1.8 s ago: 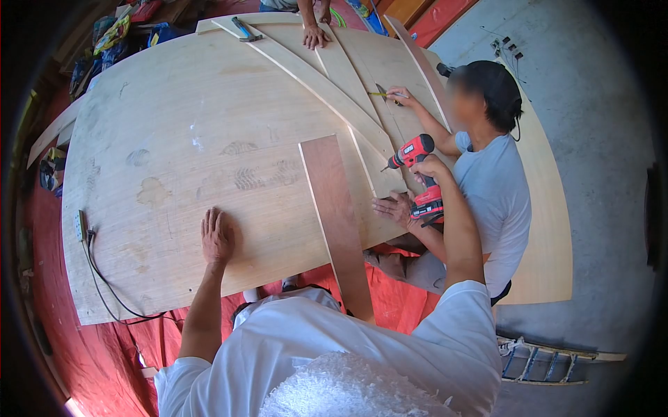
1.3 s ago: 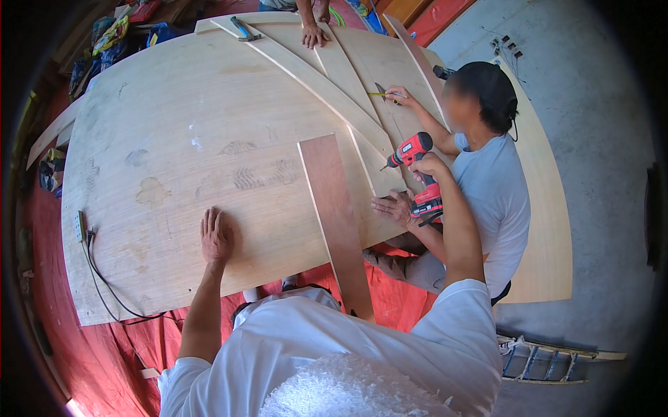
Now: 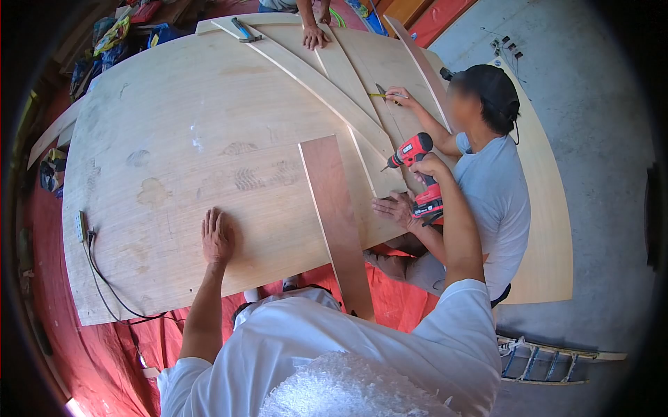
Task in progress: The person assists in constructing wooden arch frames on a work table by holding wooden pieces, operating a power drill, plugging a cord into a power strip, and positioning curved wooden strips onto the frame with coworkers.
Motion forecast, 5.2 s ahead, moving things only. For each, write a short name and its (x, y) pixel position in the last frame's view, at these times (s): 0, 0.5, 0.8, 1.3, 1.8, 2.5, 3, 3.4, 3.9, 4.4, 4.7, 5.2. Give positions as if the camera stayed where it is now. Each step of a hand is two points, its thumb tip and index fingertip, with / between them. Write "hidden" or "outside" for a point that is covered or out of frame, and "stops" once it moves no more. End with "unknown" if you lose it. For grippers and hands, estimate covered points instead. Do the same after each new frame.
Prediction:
red and black cordless drill: (419, 165) (418, 165) (419, 163) (421, 157) (416, 155) (412, 155) (402, 148) (400, 144) (402, 138) (411, 120) (358, 73) (311, 63)
right hand: (411, 170)/(414, 171) (410, 169)/(414, 171) (412, 169)/(415, 171) (416, 169)/(419, 171) (415, 167)/(418, 169) (413, 165)/(416, 167) (412, 168)/(416, 169) (410, 167)/(414, 169) (408, 169)/(413, 170) (391, 132)/(398, 129) (355, 93)/(356, 77) (322, 79)/(328, 63)

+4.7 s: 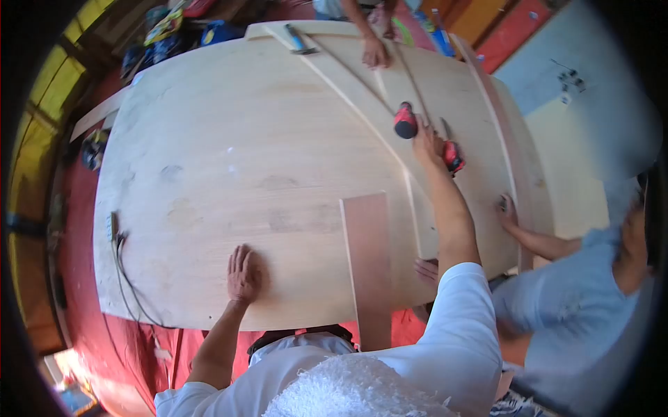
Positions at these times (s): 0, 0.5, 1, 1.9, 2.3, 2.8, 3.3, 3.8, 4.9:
red and black cordless drill: (420, 133) (288, 84) (31, 159) stops
left hand: (256, 269)/(250, 251) (255, 268)/(248, 251) (254, 270)/(247, 252) (147, 290)/(138, 282) stops
right hand: (416, 135)/(419, 115) (380, 110)/(388, 91) (329, 131)/(328, 111) (258, 289)/(265, 271) stops

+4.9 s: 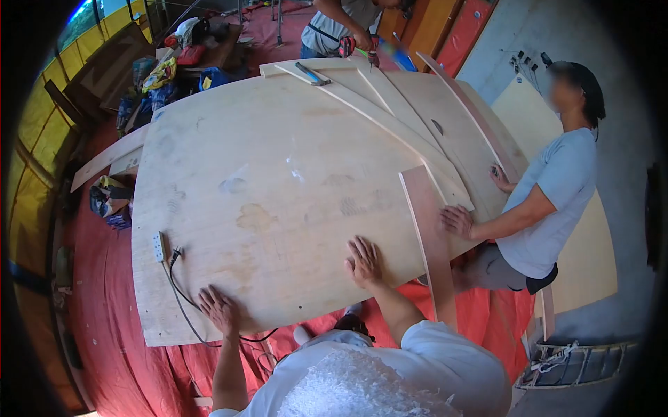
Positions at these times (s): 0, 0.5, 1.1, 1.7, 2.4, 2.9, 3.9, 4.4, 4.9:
white power strip: (159, 247) (159, 247) (159, 247) (159, 247) (159, 247) (159, 247) (159, 247) (160, 247) (267, 249)
black plug with cord: (175, 254) (175, 254) (175, 254) (175, 254) (175, 254) (175, 254) (175, 254) (175, 258) (268, 268)

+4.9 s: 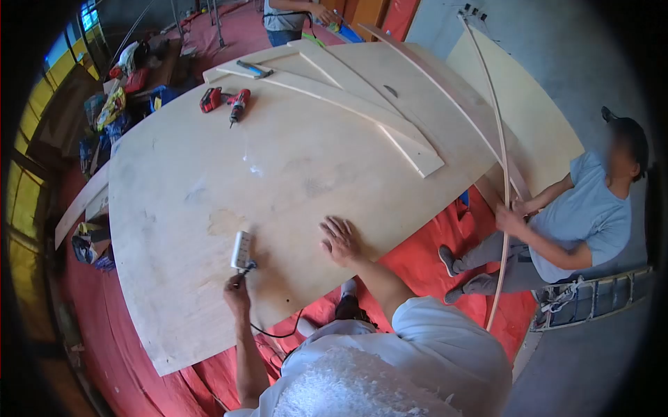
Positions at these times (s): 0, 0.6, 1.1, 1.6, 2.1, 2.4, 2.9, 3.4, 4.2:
white power strip: (241, 250) (258, 250) stops
black plug with cord: (247, 269) (267, 268) stops
left hand: (241, 279)/(240, 276) (260, 282)/(259, 279) stops

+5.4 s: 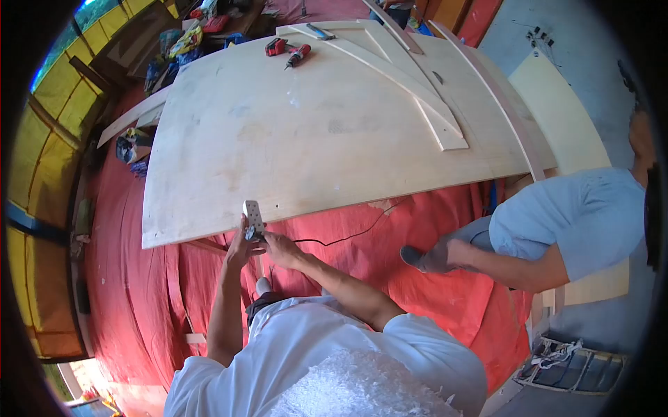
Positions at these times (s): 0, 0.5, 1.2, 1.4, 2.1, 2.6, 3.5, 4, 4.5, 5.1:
white power strip: (253, 218) (188, 209) (183, 213) (180, 220) (219, 202) stops
black plug with cord: (254, 234) (210, 219) (193, 219) (189, 225) (231, 208) stops
left hand: (242, 217)/(264, 226) (175, 205)/(195, 201) (176, 215)/(190, 210) (174, 220)/(189, 218) (204, 221)/(212, 219) (203, 215)/(211, 216) stops
right hand: (261, 244)/(260, 238) (210, 224)/(215, 219) (194, 220)/(199, 220) (191, 227)/(197, 227) (228, 205)/(235, 205) stops

